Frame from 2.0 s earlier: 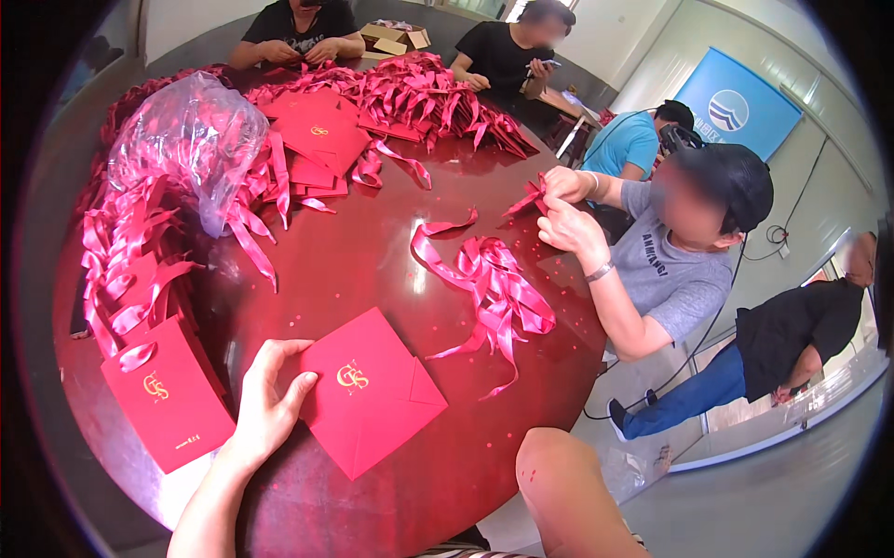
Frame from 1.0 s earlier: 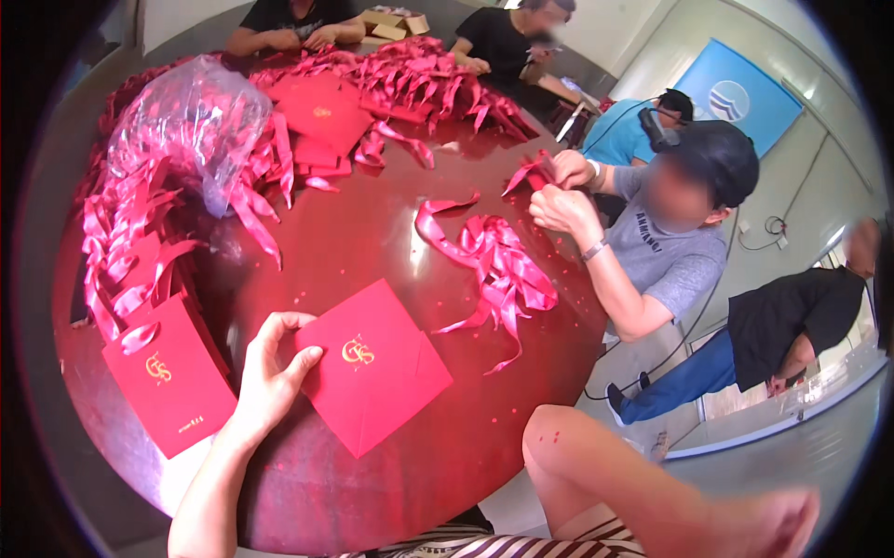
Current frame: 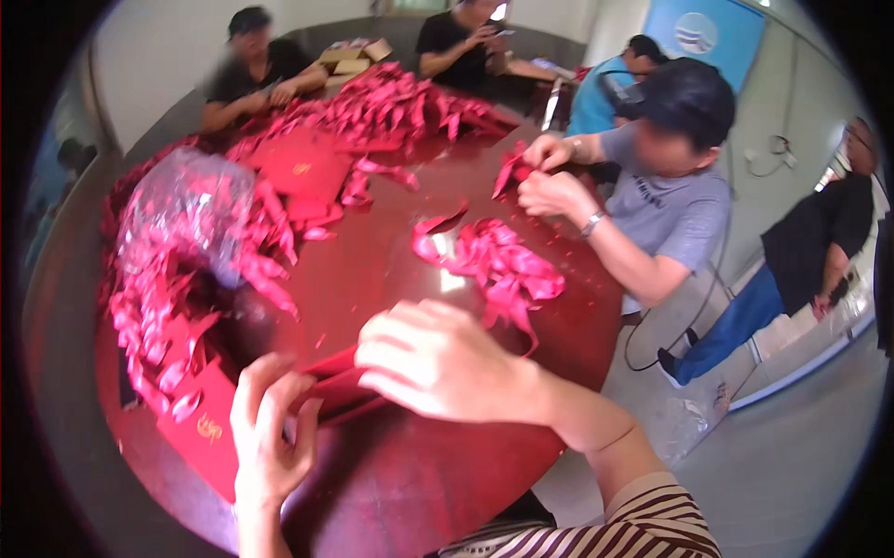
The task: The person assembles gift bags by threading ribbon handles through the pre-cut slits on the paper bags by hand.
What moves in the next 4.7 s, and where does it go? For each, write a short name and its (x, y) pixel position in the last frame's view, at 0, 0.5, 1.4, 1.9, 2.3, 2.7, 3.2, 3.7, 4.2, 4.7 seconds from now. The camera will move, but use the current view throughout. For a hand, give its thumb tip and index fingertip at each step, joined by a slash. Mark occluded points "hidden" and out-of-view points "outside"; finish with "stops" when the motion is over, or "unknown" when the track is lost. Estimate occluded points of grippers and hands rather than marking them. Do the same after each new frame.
red paper gift bag with gold logo: (342, 391) (347, 371) (344, 375) (363, 373) (409, 406) (414, 443) (410, 440) (430, 449) (433, 451) (439, 448)
pink satin ribbon: hidden hidden hidden hidden (488, 262) (369, 347) (374, 409) (412, 452) stops
left hand: (308, 397)/(307, 380) (320, 406)/(325, 392) (303, 401)/(312, 384) (296, 373)/(283, 340) (350, 388)/(342, 361) (365, 393)/(380, 392) (353, 379)/(368, 378) (369, 397)/(371, 396) (374, 399)/(380, 395) (384, 398)/(392, 399)
right hand: (373, 380)/(376, 363) (391, 386)/(386, 342) (391, 371)/(377, 335) (489, 262)/(513, 265) (480, 259)/(494, 253) (388, 343)/(373, 332) (421, 439)/(400, 425) (357, 384)/(362, 386) (353, 378)/(360, 376) (374, 327)/(356, 322)

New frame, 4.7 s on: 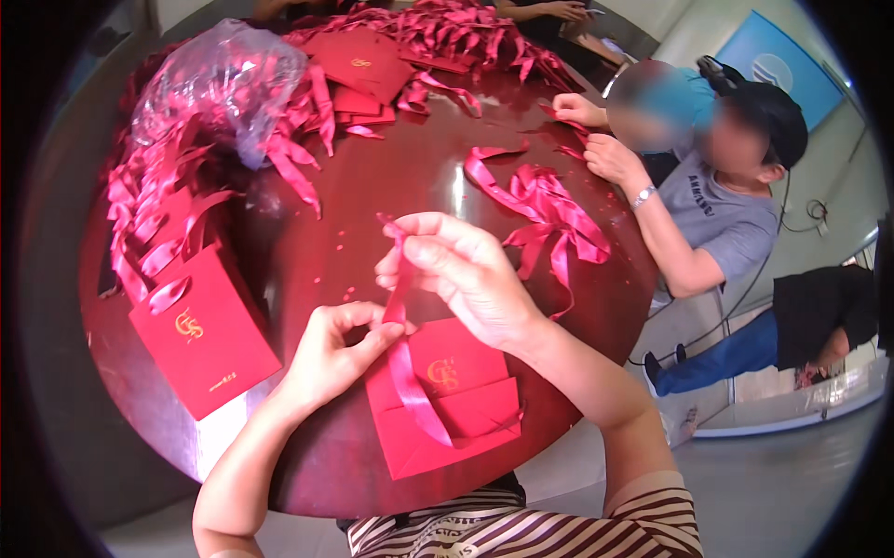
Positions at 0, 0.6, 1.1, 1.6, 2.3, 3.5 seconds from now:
red paper gift bag with gold logo: (447, 396) (405, 315) (375, 310) (376, 315) (431, 274) (421, 255)
pink satin ribbon: (416, 398) (595, 270) (498, 253) (508, 252) (530, 257) (536, 316)
left hand: (397, 327)/(404, 331) (344, 295)/(351, 231) (333, 291)/(325, 216) (347, 298)/(343, 231) (374, 312)/(412, 253) (356, 314)/(375, 238)
right hand: (415, 240)/(391, 231) (739, 178)/(737, 154) (396, 295)/(391, 278) (403, 290)/(403, 282) (421, 302)/(433, 310) (395, 303)/(410, 301)

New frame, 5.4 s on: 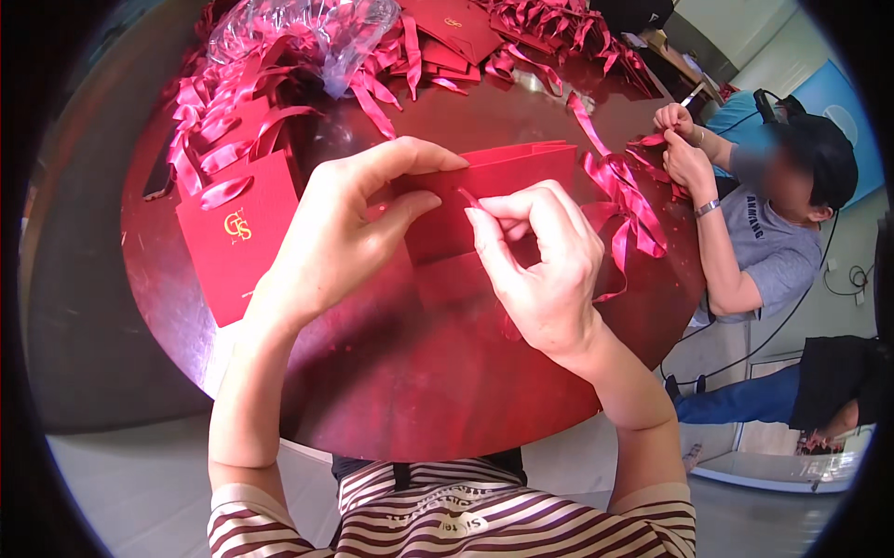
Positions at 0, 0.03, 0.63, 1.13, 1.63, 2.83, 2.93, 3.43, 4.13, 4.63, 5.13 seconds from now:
red paper gift bag with gold logo: (461, 230) (461, 234) (523, 200) (520, 199) (520, 207) (533, 212) (530, 215) (508, 173) (496, 191) (516, 205) (523, 196)
pink satin ribbon: (514, 328) (514, 329) (598, 218) (612, 269) (594, 282) (591, 287) (590, 286) (599, 271) (597, 266) (594, 278) (587, 284)
left hand: (426, 208)/(452, 167) (428, 209)/(455, 169) (464, 230)/(508, 193) (451, 224)/(487, 182) (437, 235)/(467, 189) (430, 226)/(451, 186) (427, 225)/(447, 185) (441, 202)/(460, 163) (424, 223)/(438, 198) (413, 232)/(437, 207) (425, 223)/(443, 203)
right hand: (484, 215)/(497, 210) (485, 216)/(498, 211) (514, 229)/(526, 238) (491, 226)/(507, 235) (473, 238)/(485, 235) (460, 220)/(478, 220) (459, 219)/(477, 219) (479, 204)/(485, 197) (469, 235)/(468, 219) (455, 253)/(468, 243) (458, 243)/(475, 237)

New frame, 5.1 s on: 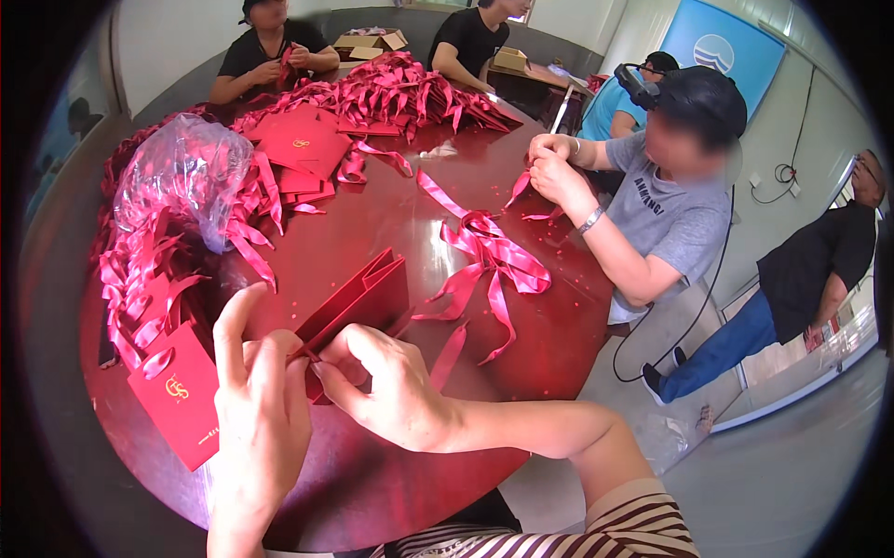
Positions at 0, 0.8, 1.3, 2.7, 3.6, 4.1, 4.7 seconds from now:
red paper gift bag with gold logo: (352, 314) (356, 310) (361, 302) (347, 318) (343, 377) (363, 388) (380, 381)
pink satin ribbon: (447, 359) (449, 356) (453, 353) (433, 342) (381, 422) (393, 441) (393, 446)
left hand: (286, 363)/(288, 346) (287, 349)/(295, 338) (294, 346)/(296, 333) (307, 356)/(302, 342) (321, 364)/(320, 351) (320, 369)/(317, 357) (330, 366)/(325, 353)
right hand: (324, 365)/(333, 357) (327, 357)/(342, 350) (334, 346)/(341, 342) (340, 354)/(348, 355) (351, 355)/(345, 337) (344, 349)/(353, 344) (346, 334)/(365, 330)

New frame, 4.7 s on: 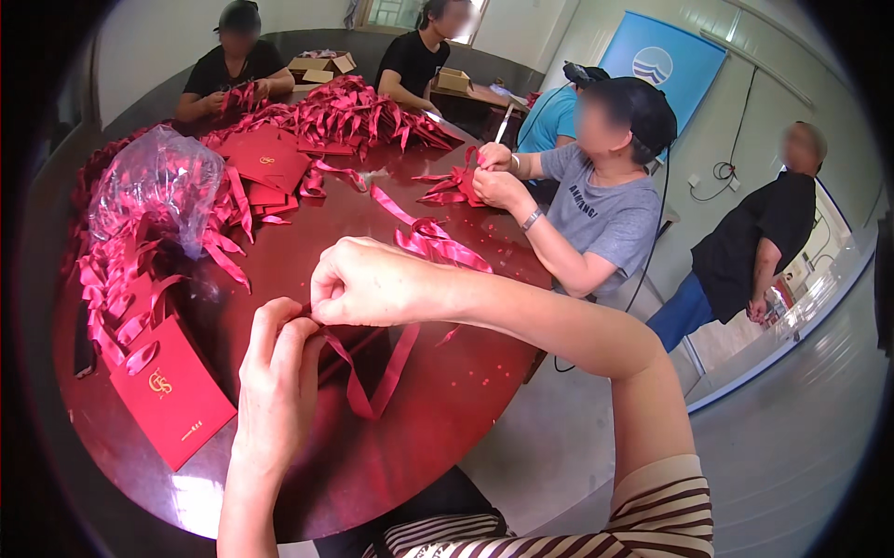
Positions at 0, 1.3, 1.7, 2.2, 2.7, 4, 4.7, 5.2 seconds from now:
red paper gift bag with gold logo: (356, 349) (354, 315) (304, 324) (316, 329) (310, 330) (307, 340) (304, 317) (314, 289)
pink satin ribbon: (372, 410) (343, 344) (293, 310) (291, 321) (293, 326) (317, 305) (324, 341) (335, 336)
left hand: (312, 339)/(309, 325) (322, 336)/(311, 322) (278, 308)/(263, 310) (270, 313)/(261, 317) (259, 310)/(254, 315) (242, 315)/(235, 306) (280, 275)/(278, 261) (304, 265)/(305, 248)
right hand: (325, 310)/(340, 309) (258, 189)/(260, 204) (300, 315)/(308, 289) (317, 326)/(314, 320) (320, 334)/(316, 325) (359, 235)/(350, 237) (325, 274)/(324, 281) (340, 271)/(345, 275)

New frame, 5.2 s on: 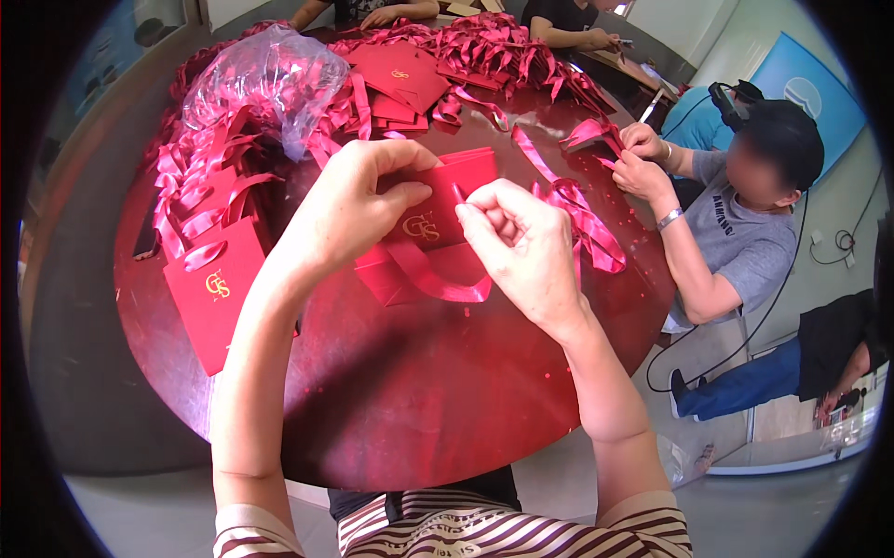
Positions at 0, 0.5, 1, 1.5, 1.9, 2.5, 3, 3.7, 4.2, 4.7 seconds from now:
red paper gift bag with gold logo: (426, 226) (444, 224) (458, 222) (451, 224) (458, 247) (477, 279) (479, 275) (479, 274) (460, 266) (464, 265)
pink satin ribbon: (436, 286) (450, 301) (460, 309) (449, 326) (455, 310) (477, 336) (468, 346) (449, 346) (436, 337) (463, 301)
left hand: (422, 196)/(428, 176) (435, 197)/(437, 181) (445, 210)/(454, 188) (444, 208)/(458, 188) (441, 214)/(459, 173) (464, 252)/(474, 227) (466, 268)/(478, 242) (453, 259)/(466, 234) (441, 248)/(455, 222) (443, 247)/(456, 223)
right hand: (464, 214)/(468, 220) (469, 212)/(475, 227) (479, 208)/(478, 225) (461, 211)/(464, 216) (488, 196)/(492, 182) (485, 230)/(489, 227) (473, 244)/(466, 239) (471, 233)/(468, 231) (458, 222)/(452, 219) (478, 150)/(459, 166)

